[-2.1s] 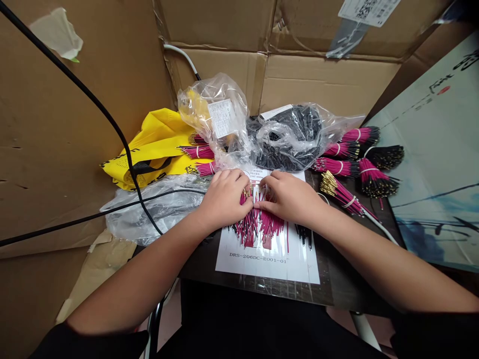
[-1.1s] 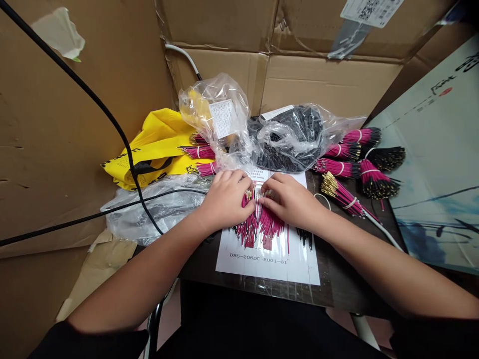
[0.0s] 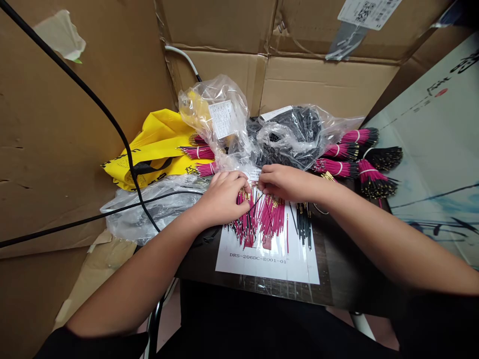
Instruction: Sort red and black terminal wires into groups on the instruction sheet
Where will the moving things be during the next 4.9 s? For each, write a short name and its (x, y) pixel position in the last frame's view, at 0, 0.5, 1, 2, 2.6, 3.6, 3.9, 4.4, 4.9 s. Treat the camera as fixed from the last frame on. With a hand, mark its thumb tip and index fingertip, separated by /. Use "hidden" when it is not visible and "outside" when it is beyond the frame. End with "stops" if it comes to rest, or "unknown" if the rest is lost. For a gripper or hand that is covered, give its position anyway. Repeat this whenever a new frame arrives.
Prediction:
left hand: (246, 201)/(248, 194) (247, 200)/(246, 196) (250, 195)/(247, 195) (249, 204)/(245, 198) (244, 201)/(242, 202) (238, 209)/(243, 197) (238, 209)/(245, 188) (235, 211)/(245, 189) (240, 207)/(247, 192)
right hand: (267, 189)/(266, 193) (279, 185)/(274, 191) (326, 203)/(319, 211) (254, 204)/(256, 191) (268, 186)/(272, 183) (253, 201)/(251, 197) (248, 207)/(245, 207) (246, 213)/(248, 211) (260, 221)/(269, 218)

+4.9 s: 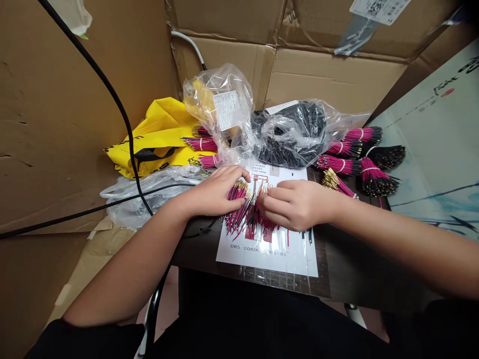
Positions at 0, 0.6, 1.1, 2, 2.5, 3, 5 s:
bunch of mixed red and black terminal wires: (237, 210) (246, 210) (247, 212) (245, 209) (245, 210) (243, 210) (237, 197)
left hand: (242, 199)/(249, 184) (259, 201)/(255, 204) (260, 206)/(257, 200) (260, 209)/(259, 185) (261, 207)/(261, 183) (261, 209)/(257, 187) (271, 211)/(282, 214)
right hand: (263, 212)/(271, 210) (324, 216)/(320, 217) (325, 211)/(309, 213) (258, 212)/(263, 189) (256, 212)/(265, 192) (280, 194)/(284, 191) (352, 265)/(331, 244)

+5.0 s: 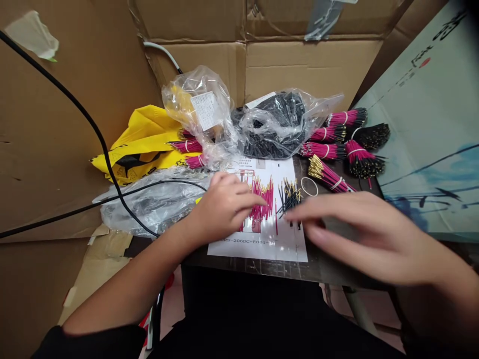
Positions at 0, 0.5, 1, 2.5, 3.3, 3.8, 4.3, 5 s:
bunch of mixed red and black terminal wires: (227, 202) (227, 202) (227, 202) (225, 201) (220, 202) (219, 206) stops
group of red terminal wires: (262, 199) (262, 199) hidden (253, 204) (241, 207) stops
left hand: (251, 203)/(263, 205) (260, 213)/(263, 207) (291, 192)/(288, 176) (236, 192)/(243, 177) (230, 194)/(237, 185) (230, 194)/(238, 185) (230, 194)/(237, 185) (229, 194)/(236, 181)
right hand: (322, 244)/(303, 226) (294, 207)/(282, 207) (310, 190)/(298, 187) (256, 196)/(247, 195) (248, 188)/(246, 190) (247, 195)/(250, 196) (242, 199)/(251, 201) (250, 184)/(248, 184)

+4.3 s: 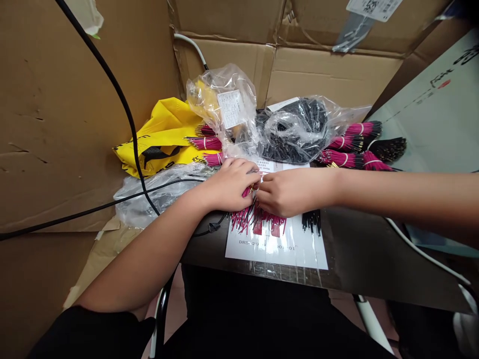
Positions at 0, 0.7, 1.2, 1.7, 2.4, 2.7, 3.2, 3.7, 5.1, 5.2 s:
right hand: (266, 200)/(273, 203) (273, 185)/(269, 186) (262, 194)/(261, 194) (262, 196)/(266, 197) (277, 196)/(284, 198) (305, 198)/(312, 201) (302, 188)/(302, 192) (264, 197)/(268, 199) (268, 217)/(257, 202) (266, 217)/(256, 202)

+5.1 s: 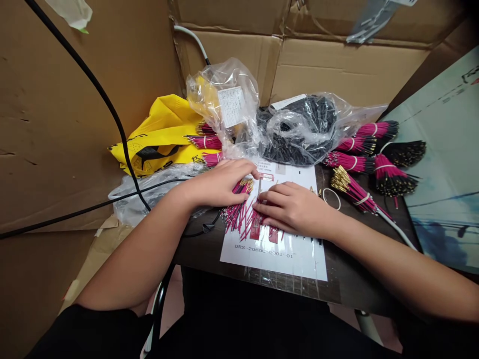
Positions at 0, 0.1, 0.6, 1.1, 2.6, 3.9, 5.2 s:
group of black terminal wires: (308, 225) (308, 225) (308, 225) (308, 225) (308, 225) (308, 214) (318, 221)
left hand: (247, 195)/(257, 181) (246, 194)/(257, 180) (247, 194)/(257, 181) (247, 194)/(257, 182) (246, 197)/(256, 182) (256, 193)/(250, 194) (256, 193)/(251, 199)
right hand: (266, 222)/(255, 206) (264, 222)/(255, 205) (258, 237)/(245, 217) (251, 237)/(241, 216) (248, 207)/(252, 205) (329, 221)/(312, 217) (280, 192)/(268, 188)

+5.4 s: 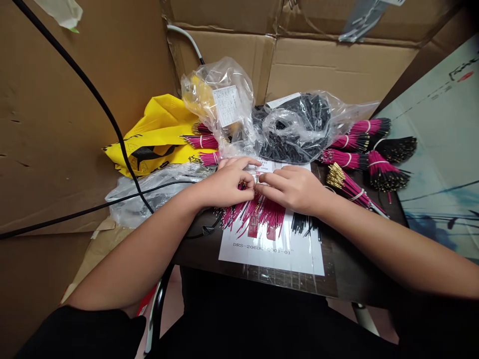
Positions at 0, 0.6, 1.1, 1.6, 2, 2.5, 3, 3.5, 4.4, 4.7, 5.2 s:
bunch of mixed red and black terminal wires: (237, 209) (236, 208) (240, 200) (244, 202) (240, 201) (237, 197) (236, 196) (234, 195) (231, 196) (230, 196) (231, 200)
group of red terminal wires: (271, 211) (271, 211) (271, 211) (271, 211) (271, 211) (263, 208) (262, 209) (261, 209) (264, 227) stops
left hand: (252, 192)/(247, 197) (255, 182)/(257, 179) (243, 191)/(226, 193) (246, 186)/(229, 193) (228, 190)/(226, 190) (246, 205)/(226, 193) (238, 203)/(227, 189) (238, 203)/(227, 189) (234, 206)/(227, 189) (229, 202)/(227, 189) (221, 199)/(226, 189)
right hand: (264, 188)/(261, 186) (321, 189)/(313, 189) (340, 214)/(339, 210) (325, 218)/(326, 212) (288, 206)/(282, 198) (265, 218)/(256, 202) (264, 223)/(253, 202) (265, 222)/(254, 202) (242, 212)/(245, 212) (238, 217)/(244, 215) (238, 216)/(245, 215)

